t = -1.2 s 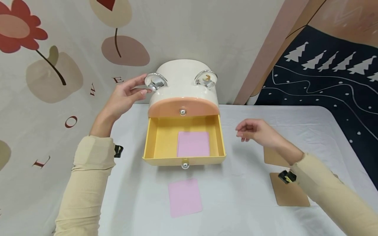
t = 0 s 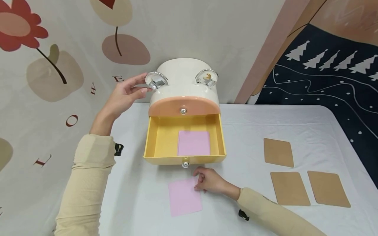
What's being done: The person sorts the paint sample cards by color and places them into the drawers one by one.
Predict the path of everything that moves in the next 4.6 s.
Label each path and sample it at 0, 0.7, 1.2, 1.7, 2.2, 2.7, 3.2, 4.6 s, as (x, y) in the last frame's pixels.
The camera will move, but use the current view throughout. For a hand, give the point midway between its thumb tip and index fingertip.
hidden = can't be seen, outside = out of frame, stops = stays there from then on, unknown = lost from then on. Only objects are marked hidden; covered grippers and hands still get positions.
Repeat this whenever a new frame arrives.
pink paint sample card: (185, 197) (184, 200) (198, 202) (243, 175) (254, 134) (208, 129) (197, 140) (195, 143)
right hand: (189, 184) (192, 188) (207, 183) (249, 157) (263, 116) (219, 112) (207, 120) (187, 175)

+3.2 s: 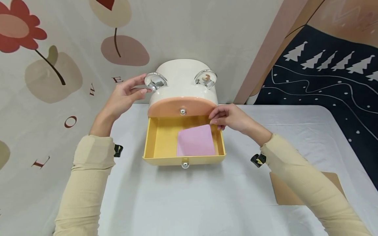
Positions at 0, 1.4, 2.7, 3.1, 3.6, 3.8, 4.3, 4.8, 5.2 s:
yellow drawer: (184, 141) (184, 141) (184, 122) stops
green drawer: hidden hidden (186, 134) (186, 134) (185, 134) (186, 134) (185, 141) (184, 149) (186, 152)
right hand: (206, 121) (187, 175) (186, 130) (185, 137) (181, 141) (181, 141) (182, 158) (183, 179) (184, 185)

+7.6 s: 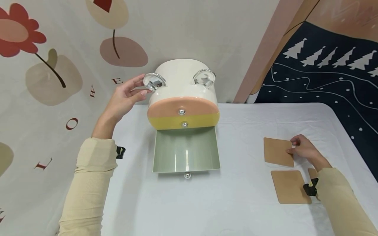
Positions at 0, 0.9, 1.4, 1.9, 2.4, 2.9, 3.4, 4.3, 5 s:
brown paint sample card: (279, 152) (269, 140) (224, 139) (196, 150) (190, 157) stops
brown paint sample card: (291, 187) (291, 187) (291, 187) (291, 187) (291, 187) (291, 187) (291, 187) (290, 187) (279, 171)
right hand: (285, 146) (277, 127) (232, 124) (203, 134) (218, 133) (263, 139) (289, 161) (293, 176) (285, 155)

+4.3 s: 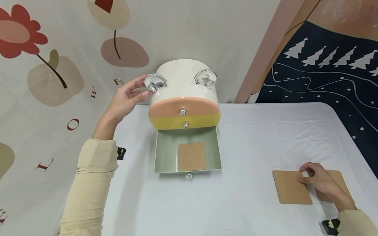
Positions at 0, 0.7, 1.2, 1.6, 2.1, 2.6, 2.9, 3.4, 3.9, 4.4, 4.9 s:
brown paint sample card: (292, 187) (281, 171) (243, 144) (210, 148) (189, 158) stops
right hand: (294, 176) (287, 155) (250, 128) (215, 130) (206, 136) (226, 134) (252, 133) (294, 145) (325, 162) (333, 173) (336, 175)

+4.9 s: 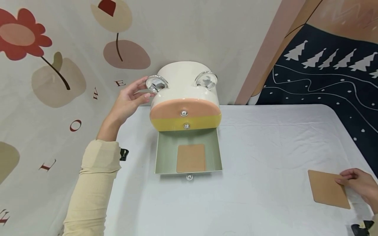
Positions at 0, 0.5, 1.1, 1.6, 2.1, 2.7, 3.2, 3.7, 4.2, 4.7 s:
green drawer: (188, 153) (188, 153) (188, 153) (188, 153) (188, 153) (188, 153) (188, 153) (189, 151) (187, 142) hidden
brown paint sample card: (328, 189) (313, 178) (249, 145) (206, 147) (191, 157) (190, 158) (190, 158) (190, 158) (190, 158) hidden
right hand: (337, 177) (320, 164) (257, 130) (214, 131) (198, 139) (192, 153) (189, 188) (192, 183) (188, 160) unknown

